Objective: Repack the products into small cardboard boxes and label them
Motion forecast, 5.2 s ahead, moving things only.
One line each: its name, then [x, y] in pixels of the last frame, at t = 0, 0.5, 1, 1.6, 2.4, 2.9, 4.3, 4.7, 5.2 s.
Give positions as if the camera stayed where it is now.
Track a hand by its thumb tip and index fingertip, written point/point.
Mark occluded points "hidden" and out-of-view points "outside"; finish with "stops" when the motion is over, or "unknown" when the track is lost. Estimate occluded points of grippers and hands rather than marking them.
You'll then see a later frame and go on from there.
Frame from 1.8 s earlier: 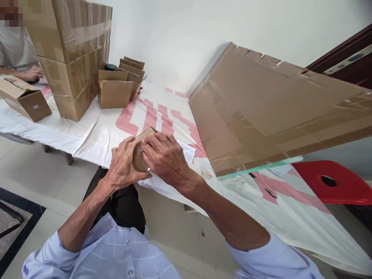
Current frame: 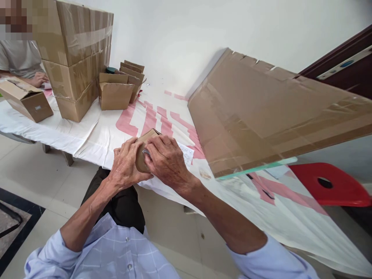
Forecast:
small taped cardboard box: [147, 150] [148, 150] [148, 150] [150, 150] [153, 152] [153, 152] stops
left hand: [148, 174]/[145, 144] [151, 174]/[146, 145] [151, 174]/[145, 145] [152, 174]/[148, 145] [150, 175]/[151, 144] [150, 176]/[152, 146] [152, 177]/[156, 139] stops
right hand: [147, 150]/[142, 148] [146, 149]/[143, 152] [148, 150]/[143, 152] [150, 150]/[145, 152] [152, 152]/[147, 155] [151, 152]/[147, 154] [156, 149]/[150, 152] [156, 148]/[149, 150] [157, 150]/[157, 156]

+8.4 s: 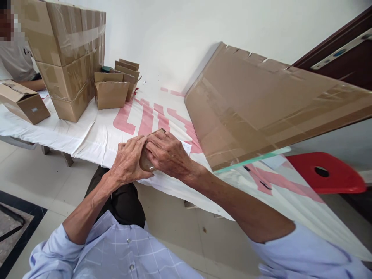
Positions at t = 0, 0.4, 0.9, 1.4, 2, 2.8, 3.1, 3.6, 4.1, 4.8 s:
left hand: [148, 172]/[152, 138] [149, 172]/[152, 138] [148, 172]/[152, 138] [148, 173]/[153, 138] [149, 172]/[150, 130] [149, 172]/[151, 131] [149, 172]/[151, 132] [148, 172]/[149, 130] [149, 174]/[150, 132] [148, 173]/[152, 130]
right hand: [148, 147]/[143, 149] [152, 144]/[146, 146] [153, 148]/[152, 154] [153, 148]/[150, 151] [161, 146]/[146, 149] [156, 144]/[150, 149] [154, 146]/[150, 152] [153, 145]/[148, 149] [155, 148]/[157, 155] [156, 147]/[155, 155]

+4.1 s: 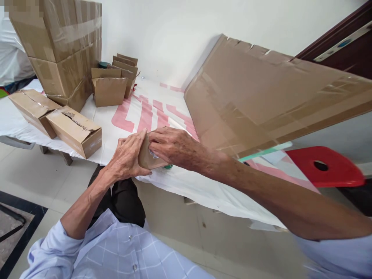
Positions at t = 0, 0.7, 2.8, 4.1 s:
small taped cardboard box: [152, 152] [152, 152] [133, 143] [133, 147]
small white sticker label: [154, 154] [155, 155] [188, 151] hidden
left hand: [148, 172]/[149, 130] [147, 172]/[151, 127] [120, 156]/[111, 126] [118, 162]/[106, 131]
right hand: [153, 146]/[156, 153] [155, 145]/[154, 153] [187, 152]/[188, 155] [191, 158]/[186, 157]

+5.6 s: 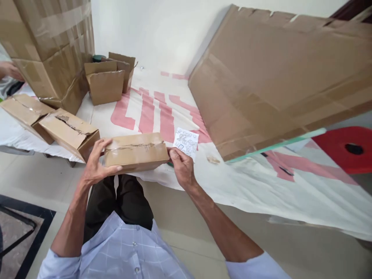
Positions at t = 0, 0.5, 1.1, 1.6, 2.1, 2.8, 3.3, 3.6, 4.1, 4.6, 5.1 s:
small taped cardboard box: [136, 153] [126, 153] [135, 158] [141, 167] [132, 162] [131, 160] [131, 159] [132, 159] [132, 160] [131, 153] [130, 150]
green utility knife: [171, 164] [171, 164] [171, 164] [166, 160] [171, 146] [130, 142] [133, 139] [131, 140] [127, 139] [197, 135] [174, 160]
left hand: [122, 169]/[112, 140] [97, 165]/[93, 139] [115, 170]/[103, 151] [120, 177]/[111, 160] [118, 173]/[110, 154] [116, 166]/[110, 149] [116, 166]/[112, 147] [116, 164]/[111, 147] [116, 164]/[112, 146] [115, 161]/[107, 138] [115, 162]/[106, 131]
right hand: [170, 149]/[165, 154] [176, 150]/[168, 149] [165, 157]/[160, 152] [159, 167]/[163, 167] [175, 151]/[174, 153] [134, 142]/[137, 145] [136, 138]/[141, 140] [132, 139]/[137, 141] [127, 138]/[131, 139] [190, 138]/[192, 141] [169, 152]/[165, 147]

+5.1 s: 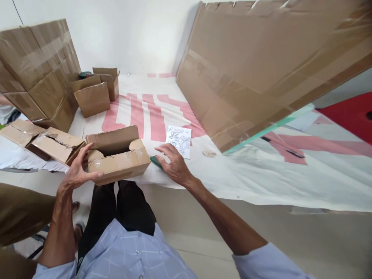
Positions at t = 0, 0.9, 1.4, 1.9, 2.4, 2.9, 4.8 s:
small taped cardboard box: [117, 158] [118, 160] [119, 160] [121, 162] [123, 162] [125, 165] hidden
left hand: [103, 172]/[93, 144] [104, 172]/[97, 151] [106, 172]/[100, 150] [106, 172]/[102, 151] stops
right hand: [156, 155]/[152, 151] [128, 130]/[133, 133] [133, 136]/[142, 135] [133, 136]/[150, 134] [136, 140]/[152, 134] [139, 139]/[152, 142] unknown

